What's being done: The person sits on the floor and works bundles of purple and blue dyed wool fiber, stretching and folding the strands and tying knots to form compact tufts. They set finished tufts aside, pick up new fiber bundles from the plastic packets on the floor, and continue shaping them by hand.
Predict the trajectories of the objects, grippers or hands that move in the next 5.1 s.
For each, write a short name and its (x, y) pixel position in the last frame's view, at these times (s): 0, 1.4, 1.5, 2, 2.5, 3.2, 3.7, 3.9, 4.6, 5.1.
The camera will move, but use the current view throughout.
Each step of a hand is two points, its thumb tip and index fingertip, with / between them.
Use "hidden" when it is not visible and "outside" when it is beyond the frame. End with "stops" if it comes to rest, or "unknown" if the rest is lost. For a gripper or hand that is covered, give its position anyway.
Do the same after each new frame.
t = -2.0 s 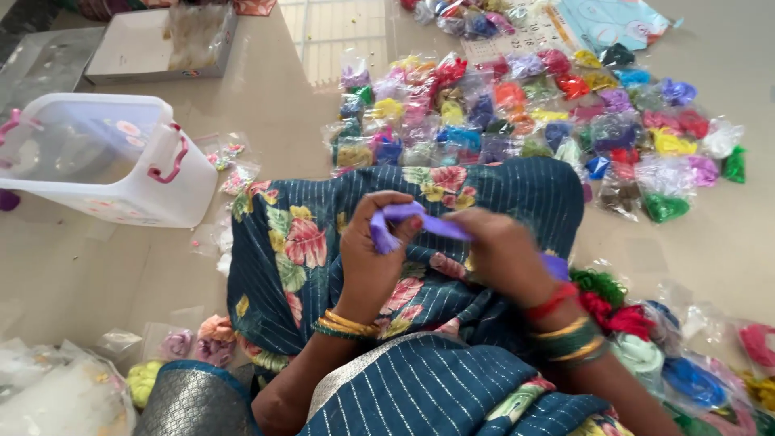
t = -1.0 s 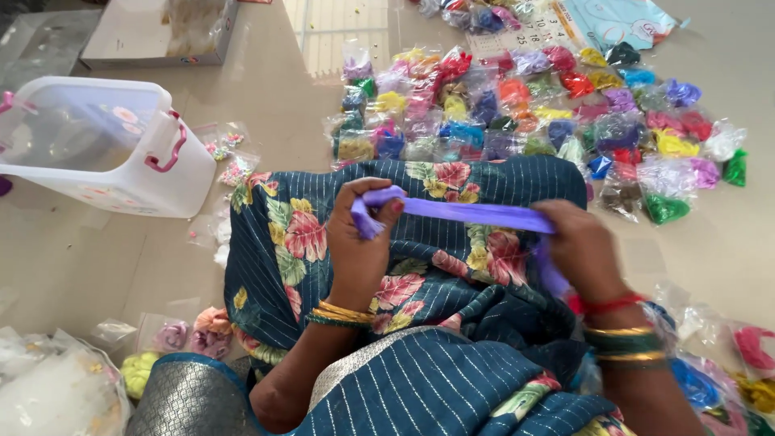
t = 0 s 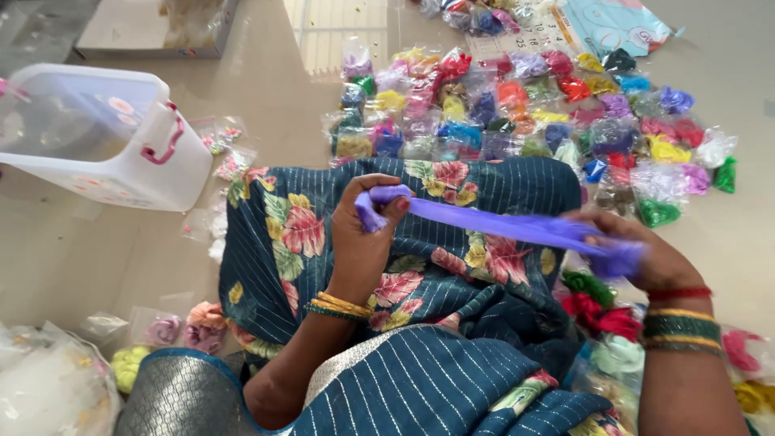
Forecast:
purple fiber bundle: (490, 224) (437, 226) (421, 213) (457, 231) (440, 209) (444, 231) (465, 236) (467, 248) (487, 232) (429, 214)
left hand: (408, 199)/(396, 182) (438, 217)/(423, 197) (427, 213)/(411, 194) (404, 199)/(389, 184) (399, 202)/(382, 185) (441, 222)/(428, 201) (397, 195)/(379, 180) (421, 216)/(408, 195) (418, 208)/(402, 189) (452, 220)/(443, 193)
right hand: (582, 242)/(568, 228) (434, 247)/(438, 173) (445, 228)/(422, 175) (596, 290)/(599, 263) (490, 218)/(481, 195) (432, 260)/(439, 179) (619, 272)/(622, 257) (593, 281)/(595, 253) (605, 253)/(608, 244) (470, 242)/(451, 166)

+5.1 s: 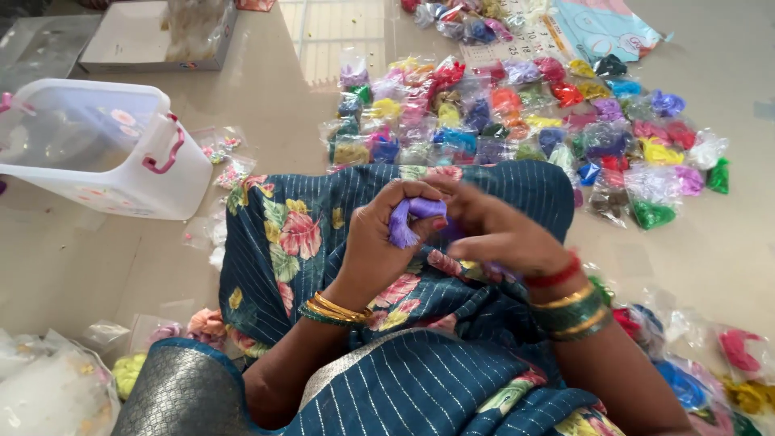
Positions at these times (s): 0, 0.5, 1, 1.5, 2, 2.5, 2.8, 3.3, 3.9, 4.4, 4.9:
purple fiber bundle: (421, 216) (402, 229) (405, 238) (401, 236) (393, 210) (390, 209) (396, 210) (398, 210) (399, 208) (398, 206) (407, 210)
left hand: (444, 221)/(434, 194) (311, 209)/(301, 203) (411, 201)/(403, 107) (400, 189)/(415, 195) (387, 197)/(402, 203) (391, 204)/(402, 212) (397, 212)/(408, 218) (408, 220)/(410, 213) (408, 239)/(401, 205) (407, 224)/(391, 178) (418, 228)/(414, 188)
right hand: (462, 243)/(442, 168) (499, 249)/(491, 259) (486, 245)/(472, 225) (425, 269)/(418, 251) (409, 172)/(405, 158) (405, 210)/(402, 206) (414, 218)/(415, 215) (420, 222)/(425, 216) (405, 233)/(383, 212) (416, 226)/(397, 199) (428, 229)/(415, 204)

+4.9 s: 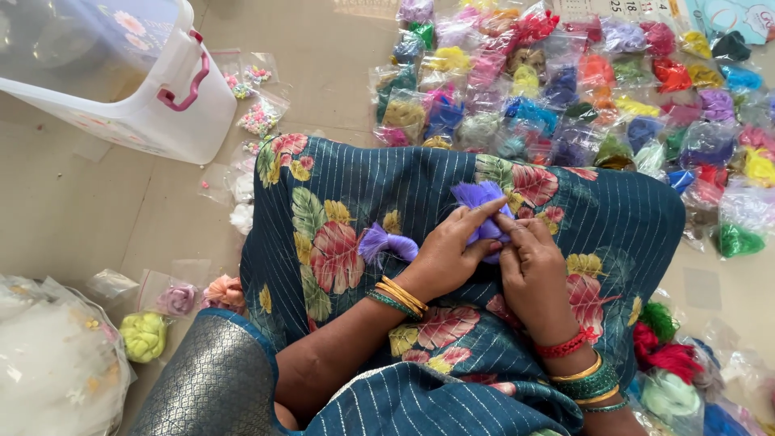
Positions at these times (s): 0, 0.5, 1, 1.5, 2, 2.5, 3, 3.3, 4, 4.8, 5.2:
purple fiber bundle: (484, 218) (485, 215) (483, 228) (473, 228) (473, 224) (469, 230) (476, 234) (471, 232) (473, 237) (473, 229) (491, 232)
left hand: (493, 242)/(500, 194) (483, 238)/(492, 214) (480, 235)/(482, 216) (468, 217)/(467, 202) (474, 227)/(481, 212) (466, 225)/(474, 213) (467, 227)/(473, 221) (466, 225)/(478, 218) (475, 234)/(483, 231) (467, 218)/(479, 223) (475, 228)/(468, 221)
right hand: (508, 247)/(498, 214) (500, 235)/(503, 222) (493, 235)/(492, 227) (488, 233)/(482, 223) (493, 226)/(495, 212) (486, 244)/(487, 228) (492, 238)/(492, 226) (491, 235)/(488, 220) (493, 232)/(497, 222) (488, 233)/(488, 213) (526, 234)/(528, 221)

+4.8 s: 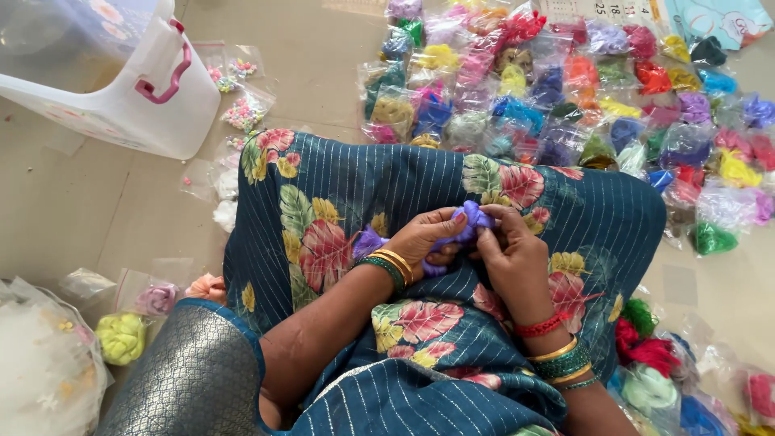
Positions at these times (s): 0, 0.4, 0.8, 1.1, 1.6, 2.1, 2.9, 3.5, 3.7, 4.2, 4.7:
purple fiber bundle: (466, 225) (484, 228) (582, 229) (549, 282) (516, 260) (476, 241) (439, 224) (458, 225) (454, 226) (451, 241) (457, 247)
left hand: (461, 214)/(472, 220) (469, 224)/(461, 217) (485, 254)/(484, 235) (532, 277)/(519, 244) (469, 277)/(450, 242) (479, 239)/(493, 229) (445, 237)/(454, 245) (457, 256)/(463, 248) (458, 250)/(452, 218) (455, 268)/(444, 210) (454, 259)/(452, 228)
right hand: (481, 229)/(481, 209) (518, 231)/(521, 218) (679, 235)/(674, 221) (546, 303)/(587, 209) (579, 273)/(563, 247) (481, 298)/(482, 276) (483, 238)/(479, 219) (466, 262)/(467, 253) (472, 258)/(477, 245) (461, 267)/(449, 230) (471, 254)/(470, 236)

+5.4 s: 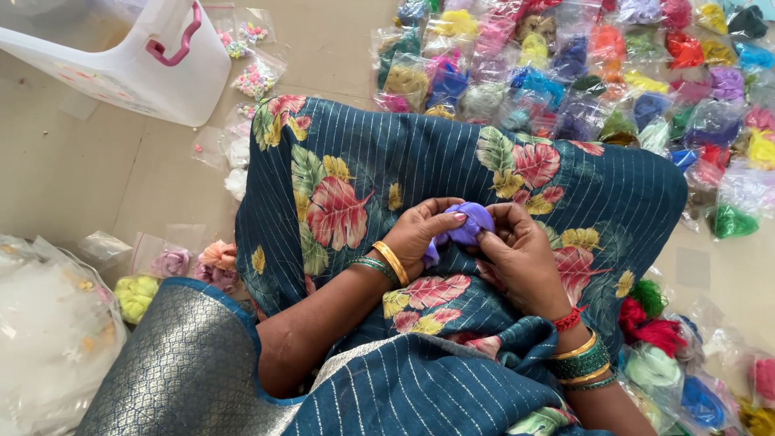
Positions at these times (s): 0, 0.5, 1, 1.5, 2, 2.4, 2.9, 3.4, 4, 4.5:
left hand: (459, 215)/(463, 203) (460, 222)/(471, 217) (460, 227)/(474, 223) (452, 203)/(459, 208) (454, 198)/(466, 197) (452, 201)/(468, 203) (451, 198)/(459, 201) (443, 208)/(456, 210) (455, 209)/(464, 205) (467, 228)/(470, 198)
right hand: (481, 234)/(481, 216) (490, 230)/(483, 215) (484, 224)/(477, 215) (478, 219)/(475, 218) (476, 223)/(471, 211) (479, 213)/(472, 207) (479, 209)/(470, 206) (471, 210)/(472, 205) (466, 224)/(484, 207) (481, 226)/(496, 209)

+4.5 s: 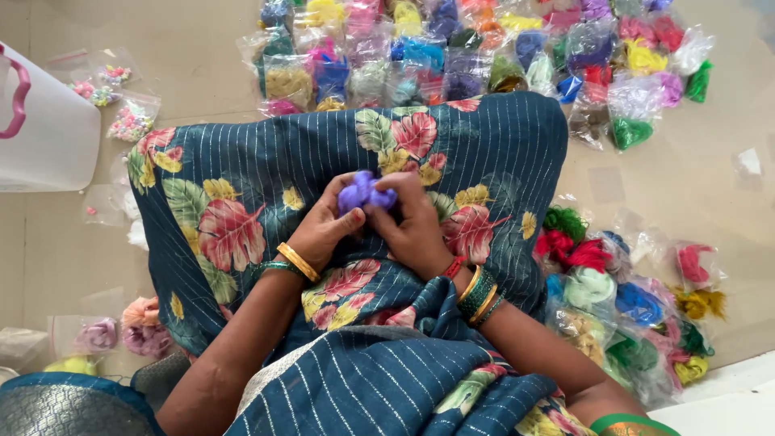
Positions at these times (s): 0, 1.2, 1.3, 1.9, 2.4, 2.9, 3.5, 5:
purple fiber bundle: (364, 195) (357, 215) (356, 213) stops
plastic packet of blue fiber: (638, 303) (638, 303) (638, 303) (638, 303) (638, 303) (637, 295) (698, 236) (620, 275)
left hand: (363, 210)/(363, 179) (369, 205)/(361, 199) (367, 203)/(360, 196) (366, 195)/(359, 192) stops
right hand: (374, 204)/(382, 184) (624, 260)/(660, 264) (628, 257)/(633, 260) (623, 289)/(645, 270) (704, 258)/(710, 259) (626, 300)/(636, 289) (729, 245)/(753, 241) (643, 268)/(642, 252)

